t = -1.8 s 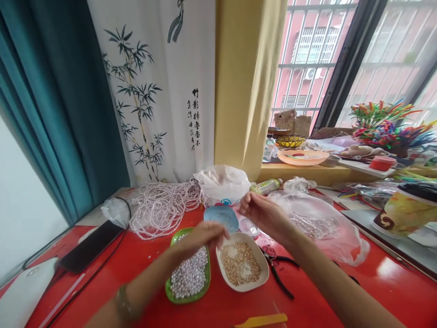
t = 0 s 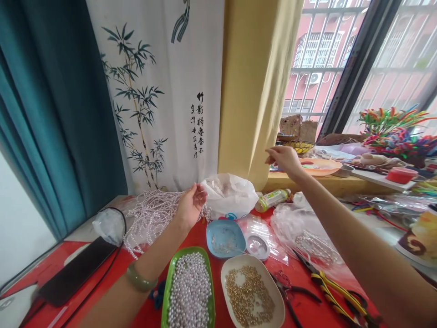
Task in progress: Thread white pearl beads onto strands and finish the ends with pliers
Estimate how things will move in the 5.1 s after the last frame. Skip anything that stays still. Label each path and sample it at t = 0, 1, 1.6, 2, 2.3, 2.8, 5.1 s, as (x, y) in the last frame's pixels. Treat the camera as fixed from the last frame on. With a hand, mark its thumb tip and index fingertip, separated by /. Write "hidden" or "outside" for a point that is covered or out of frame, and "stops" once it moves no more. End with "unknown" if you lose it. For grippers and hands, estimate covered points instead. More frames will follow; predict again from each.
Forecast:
white plastic bag with cartoon print: (229, 195) (229, 195) (229, 195) (229, 195) (229, 195) (229, 195) (218, 194)
left hand: (198, 184)/(200, 186) (219, 184)/(222, 193) (193, 167)/(197, 158) (261, 197)/(256, 189) (251, 210)/(251, 219) (219, 189)/(219, 200) (189, 186)/(193, 186)
right hand: (266, 154)/(262, 161) (244, 173)/(242, 180) (241, 186)/(242, 193) (247, 163)/(248, 176) (263, 160)/(267, 174) (267, 178)/(269, 192) unknown

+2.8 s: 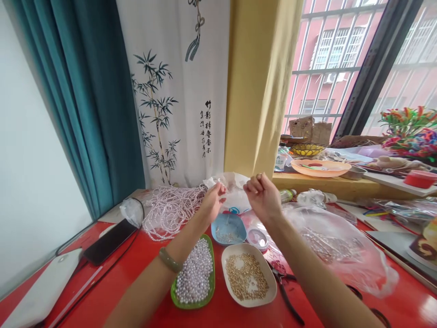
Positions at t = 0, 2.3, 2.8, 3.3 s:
white plastic bag with cartoon print: (233, 191) (224, 189) stops
left hand: (221, 181)/(221, 190) (197, 181)/(201, 181) (204, 167)/(205, 166) (210, 162)/(210, 160)

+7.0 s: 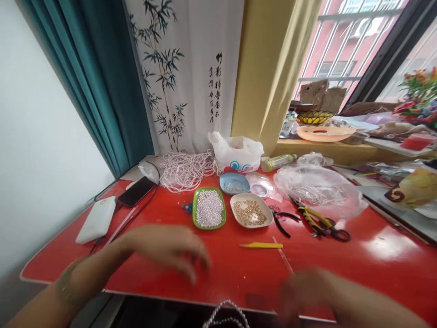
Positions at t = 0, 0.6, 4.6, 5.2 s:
left hand: (197, 282)/(213, 276) (208, 190)/(211, 190) unknown
right hand: (281, 287)/(273, 292) (257, 189)/(254, 186) unknown

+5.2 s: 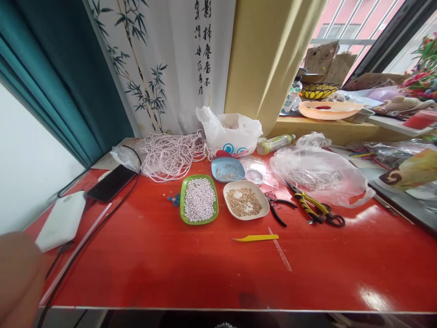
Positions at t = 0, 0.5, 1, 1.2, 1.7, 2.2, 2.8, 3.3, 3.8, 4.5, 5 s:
spool of clear beading thread: (255, 176) (255, 176) (255, 176) (255, 176) (255, 176) (255, 176) (255, 176) (259, 178) (263, 180) (244, 182) (241, 178)

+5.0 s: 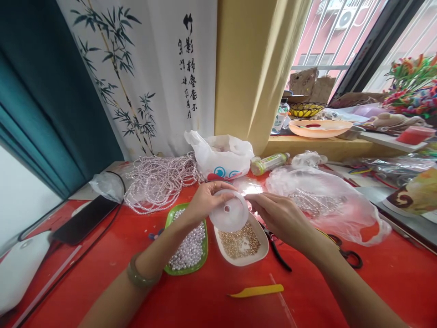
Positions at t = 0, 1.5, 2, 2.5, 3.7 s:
spool of clear beading thread: (229, 210) (178, 177) (261, 196) (262, 195) (253, 192)
left hand: (236, 194)/(236, 192) (185, 165)/(181, 163) (267, 187)/(265, 186) (269, 184)/(273, 184) (251, 185)/(255, 182)
right hand: (257, 204)/(245, 202) (402, 165)/(388, 168) outside unknown

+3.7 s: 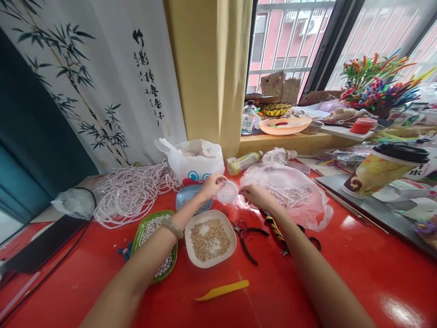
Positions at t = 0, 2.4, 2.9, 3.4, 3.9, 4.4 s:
spool of clear beading thread: (227, 191) (208, 199) stops
white power bank: hidden outside outside (7, 267) (53, 246) (57, 240)
long black cable: (82, 236) (82, 236) (51, 264) outside outside outside
left hand: (223, 185)/(227, 181) outside outside (23, 290)/outside (54, 264)/(36, 232) (61, 259)/(37, 230)
right hand: (243, 193)/(240, 196) (76, 252)/(85, 256) (35, 271)/(36, 278) (1, 227)/(5, 241) (61, 221)/(76, 221) (65, 214)/(76, 217)

